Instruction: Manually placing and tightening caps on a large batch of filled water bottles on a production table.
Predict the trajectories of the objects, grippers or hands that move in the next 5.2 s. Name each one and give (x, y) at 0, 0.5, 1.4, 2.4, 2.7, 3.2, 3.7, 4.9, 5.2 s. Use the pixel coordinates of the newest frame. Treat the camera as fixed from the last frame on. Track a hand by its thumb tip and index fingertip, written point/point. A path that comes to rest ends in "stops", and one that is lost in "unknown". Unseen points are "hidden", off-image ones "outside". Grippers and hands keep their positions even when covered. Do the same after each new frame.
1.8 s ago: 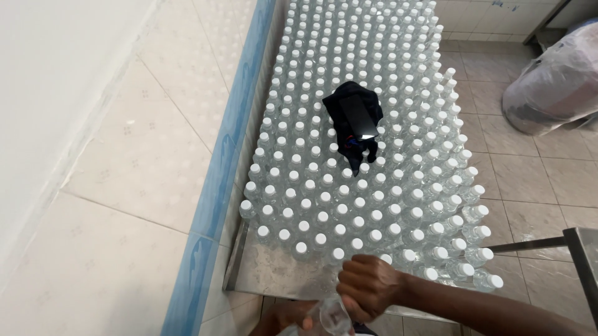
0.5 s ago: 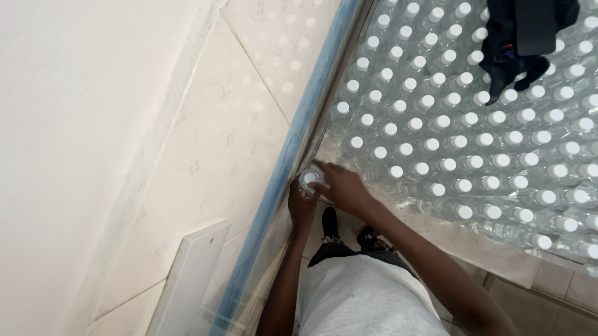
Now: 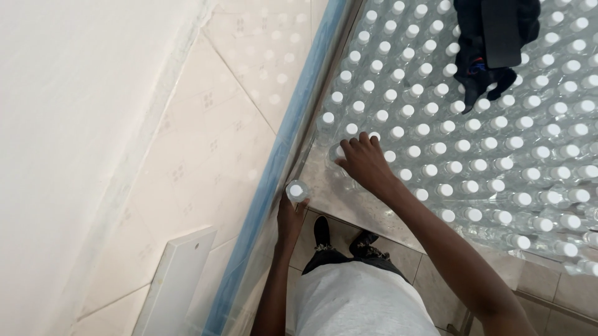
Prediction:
clear water bottle with white cap: (339, 155) (346, 178) (420, 203) (429, 241) (431, 244) (429, 247) (412, 277) (315, 215) (317, 200)
left hand: (308, 195)/(289, 183) (340, 227)/(330, 222) (443, 200)/(442, 198) (435, 258)/(444, 248) (437, 263)/(438, 265) (449, 272)/(450, 251) (393, 289)/(405, 297) (326, 218)/(299, 202) (323, 206)/(287, 197)
right hand: (339, 162)/(345, 147) (351, 185)/(352, 171) (511, 208)/(505, 193) (497, 232)/(485, 219) (493, 245)/(489, 226) (484, 223)/(491, 238) (473, 309)/(477, 276) (315, 217)/(318, 205) (317, 206)/(316, 194)

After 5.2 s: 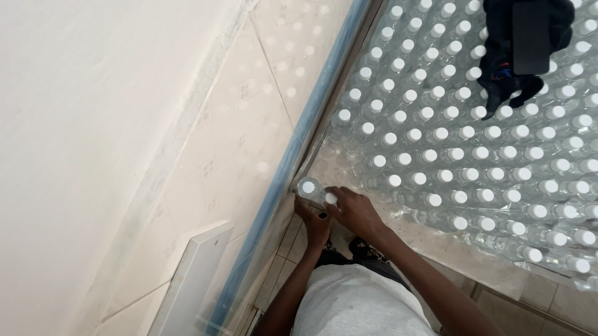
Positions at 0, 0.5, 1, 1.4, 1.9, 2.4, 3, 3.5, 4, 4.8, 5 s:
clear water bottle with white cap: (388, 183) (388, 183) (388, 183) (388, 183) (386, 181) (431, 222) (456, 216) (464, 234) (453, 236) (409, 264) (405, 286)
left hand: (331, 205)/(295, 193) (334, 203)/(296, 188) (335, 201)/(296, 192) (335, 205)/(298, 191) (343, 229)/(329, 219) (430, 256)/(425, 192) (485, 218)/(477, 214) (488, 253)/(480, 234) (447, 260)/(458, 222) (414, 289)/(428, 271) (391, 300)/(411, 308)
right hand: (326, 205)/(326, 192) (324, 206)/(326, 194) (322, 202)/(322, 190) (342, 208)/(336, 181) (376, 190)/(388, 178) (450, 221)/(449, 205) (545, 210)/(536, 202) (536, 212)/(513, 186) (502, 224)/(526, 256) (459, 263)/(470, 270) (447, 300)/(459, 278)

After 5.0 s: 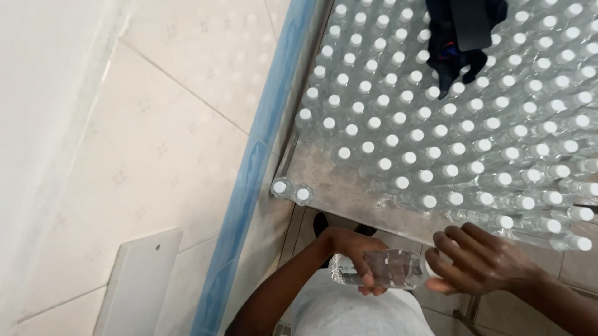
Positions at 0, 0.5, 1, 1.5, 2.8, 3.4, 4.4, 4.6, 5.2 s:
clear water bottle with white cap: (385, 269) (378, 246) (362, 222) (326, 206) stops
clear water bottle with white cap: (393, 186) (393, 186) (393, 186) (393, 186) (399, 213) (416, 210) (465, 227) (460, 221) (445, 245)
left hand: (370, 284)/(392, 290) (373, 258)/(376, 233) (366, 231)/(354, 204) (332, 218)/(331, 210) (393, 244)/(386, 196) (437, 210)/(433, 206) (487, 260)/(473, 226) (479, 258)/(474, 221) (455, 275)/(454, 250)
right hand: (426, 276)/(436, 253) (403, 236)/(405, 254) (369, 222)/(370, 210) (319, 211)/(323, 200) (406, 220)/(418, 210) (517, 205)/(506, 201) (530, 212)/(525, 221) (517, 213)/(498, 201) (498, 241)/(504, 241)

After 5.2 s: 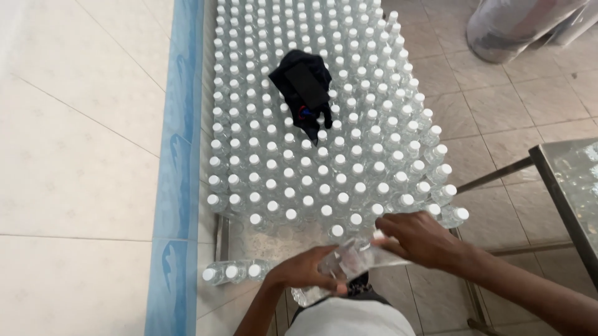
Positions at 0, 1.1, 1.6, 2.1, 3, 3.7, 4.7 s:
clear water bottle with white cap: (346, 264) (338, 291) (300, 274) (280, 266) stops
clear water bottle with white cap: (337, 233) (337, 233) (337, 233) (337, 233) (337, 233) (341, 250) (334, 231)
left hand: (344, 289)/(353, 266) (324, 291)/(334, 274) (311, 286)/(291, 267) (289, 279)/(279, 276) (330, 279)/(329, 277) (352, 276)/(329, 228) (345, 215)/(346, 213)
right hand: (375, 244)/(387, 240) (355, 286)/(368, 295) (297, 275)/(298, 260) (274, 272)/(274, 260) (341, 239)/(347, 227) (346, 245)/(347, 235) (379, 206)/(373, 199)

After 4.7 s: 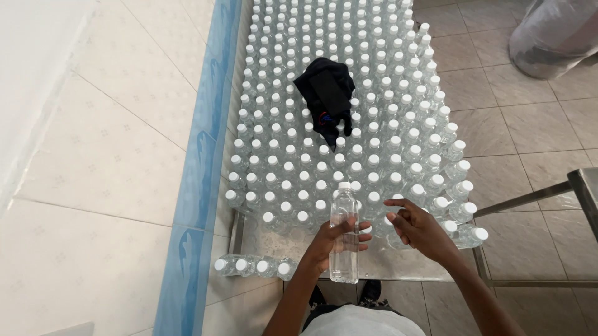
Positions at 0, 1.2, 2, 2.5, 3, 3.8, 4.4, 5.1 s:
clear water bottle with white cap: (343, 235) (355, 263) (350, 289) (350, 304) (341, 308) (342, 286) (307, 265) (309, 264)
left hand: (355, 220)/(357, 219) (355, 288)/(361, 243) (348, 313)/(368, 283) (338, 329)/(373, 303) (338, 329)/(358, 318) (350, 297)/(342, 268) (300, 281)/(305, 278) (318, 287)/(323, 284)
right hand: (391, 214)/(386, 207) (384, 243)/(401, 256) (395, 290)/(384, 263) (390, 301)/(386, 276) (372, 295)/(386, 297) (355, 278)/(358, 272) (304, 272)/(304, 262) (309, 275)/(308, 250)

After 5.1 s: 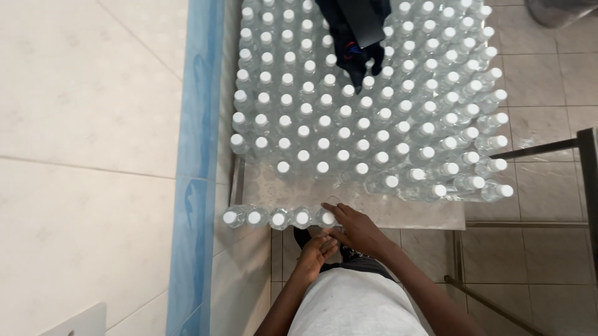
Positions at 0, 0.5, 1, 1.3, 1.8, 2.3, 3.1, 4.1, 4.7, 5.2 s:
clear water bottle with white cap: (383, 184) (377, 194) (399, 215) (389, 209) (386, 202) (379, 223) (377, 235) (377, 259) (377, 252) (391, 236)
left hand: (325, 236)/(328, 233) (367, 234)/(366, 218) (414, 229)/(406, 198) (407, 202)/(402, 195) (406, 196)/(397, 186) (392, 248)/(392, 217) (371, 261)/(376, 219) (380, 284)/(395, 256) (384, 274)/(395, 246) (386, 245)/(395, 220)
right hand: (326, 229)/(324, 204) (376, 187)/(386, 180) (416, 184)/(416, 169) (440, 173)/(432, 167) (430, 176)/(425, 163) (419, 201)/(405, 184) (412, 225)/(428, 245) (421, 258)/(422, 227) (417, 224)/(423, 242) (416, 222)/(414, 227)

